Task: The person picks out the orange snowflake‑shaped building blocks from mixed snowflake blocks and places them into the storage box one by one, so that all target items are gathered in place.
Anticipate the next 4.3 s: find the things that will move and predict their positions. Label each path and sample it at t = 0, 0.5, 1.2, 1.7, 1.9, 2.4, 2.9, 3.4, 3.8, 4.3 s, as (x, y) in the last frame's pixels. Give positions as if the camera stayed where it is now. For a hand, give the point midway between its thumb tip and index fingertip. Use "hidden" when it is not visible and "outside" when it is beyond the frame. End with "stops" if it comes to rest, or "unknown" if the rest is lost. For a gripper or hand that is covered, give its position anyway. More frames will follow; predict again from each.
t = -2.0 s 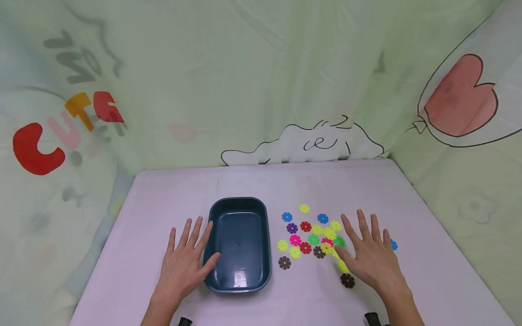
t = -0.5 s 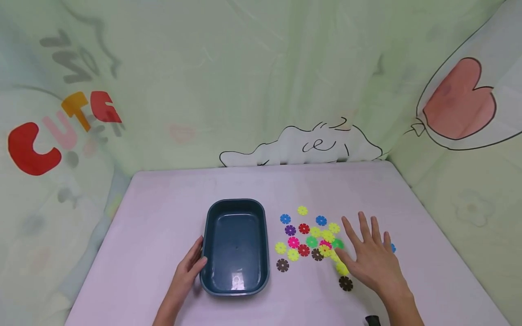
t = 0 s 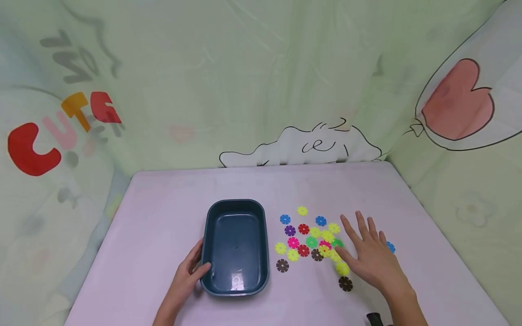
yellow snowflake block: (325, 251) (325, 251) (325, 251) (323, 250) (323, 251) (323, 251) (323, 253) (314, 245) (278, 232) (234, 230)
right hand: (348, 231) (347, 235) (334, 254) (333, 255) (333, 255) (334, 254) (335, 251) (326, 242) (290, 229) (246, 224)

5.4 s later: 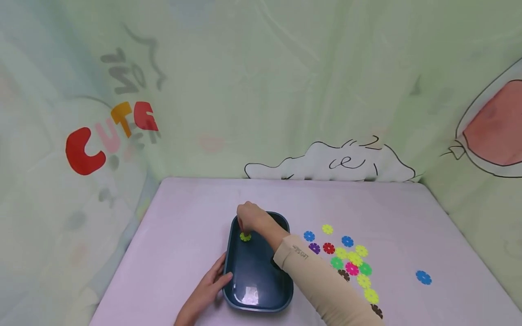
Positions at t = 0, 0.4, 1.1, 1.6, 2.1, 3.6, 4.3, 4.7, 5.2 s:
right hand: (257, 231) (256, 231) (256, 229) (259, 230) (300, 213) (338, 228) (338, 230) (339, 231) (342, 233)

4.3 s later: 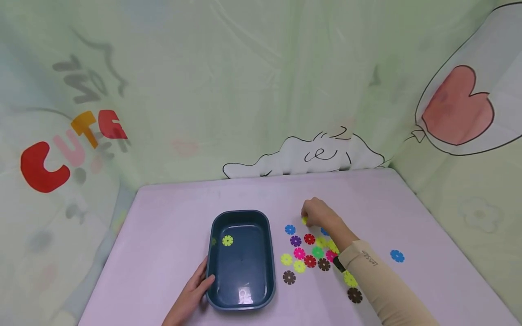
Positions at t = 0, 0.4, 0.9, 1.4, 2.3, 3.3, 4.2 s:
yellow snowflake block: (305, 220) (307, 220) (311, 225) (293, 218) (266, 218) (241, 230) (238, 240)
right hand: (316, 221) (317, 222) (320, 223) (304, 218) (278, 217) (251, 226) (248, 234)

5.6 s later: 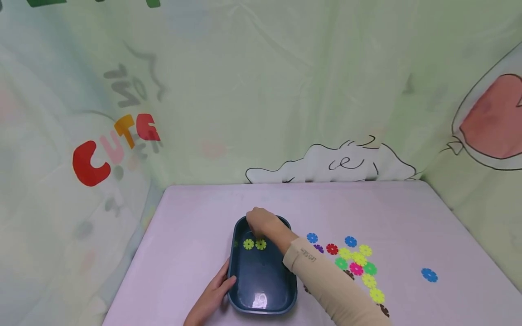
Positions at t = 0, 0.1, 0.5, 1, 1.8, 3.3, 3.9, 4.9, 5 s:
right hand: (269, 236) (269, 235) (274, 230) (308, 224) (369, 241) (373, 262) (374, 263) (374, 260) (374, 258)

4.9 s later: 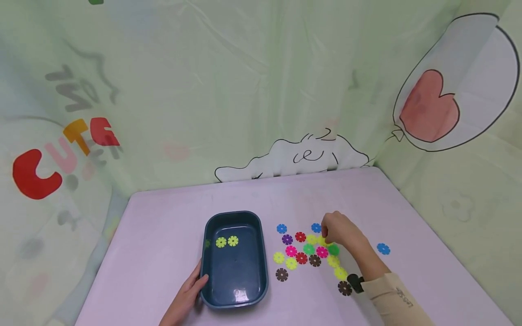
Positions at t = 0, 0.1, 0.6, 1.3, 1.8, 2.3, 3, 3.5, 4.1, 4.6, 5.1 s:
yellow snowflake block: (326, 241) (326, 239) (325, 221) (303, 216) (257, 225) (219, 241) (221, 245) (221, 252) stops
right hand: (336, 241) (336, 239) (336, 221) (314, 216) (268, 224) (233, 237) (232, 242) (231, 249) (230, 251) (231, 250) (232, 246)

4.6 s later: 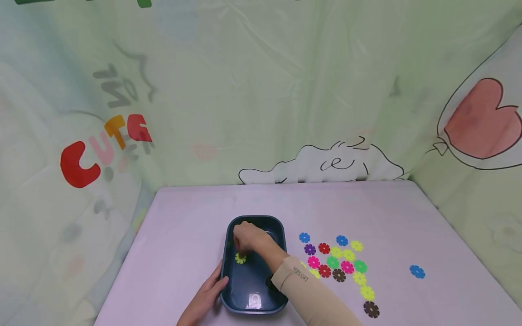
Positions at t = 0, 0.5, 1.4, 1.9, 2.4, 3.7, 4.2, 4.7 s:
right hand: (251, 254) (253, 250) (309, 236) (349, 240) (372, 246) stops

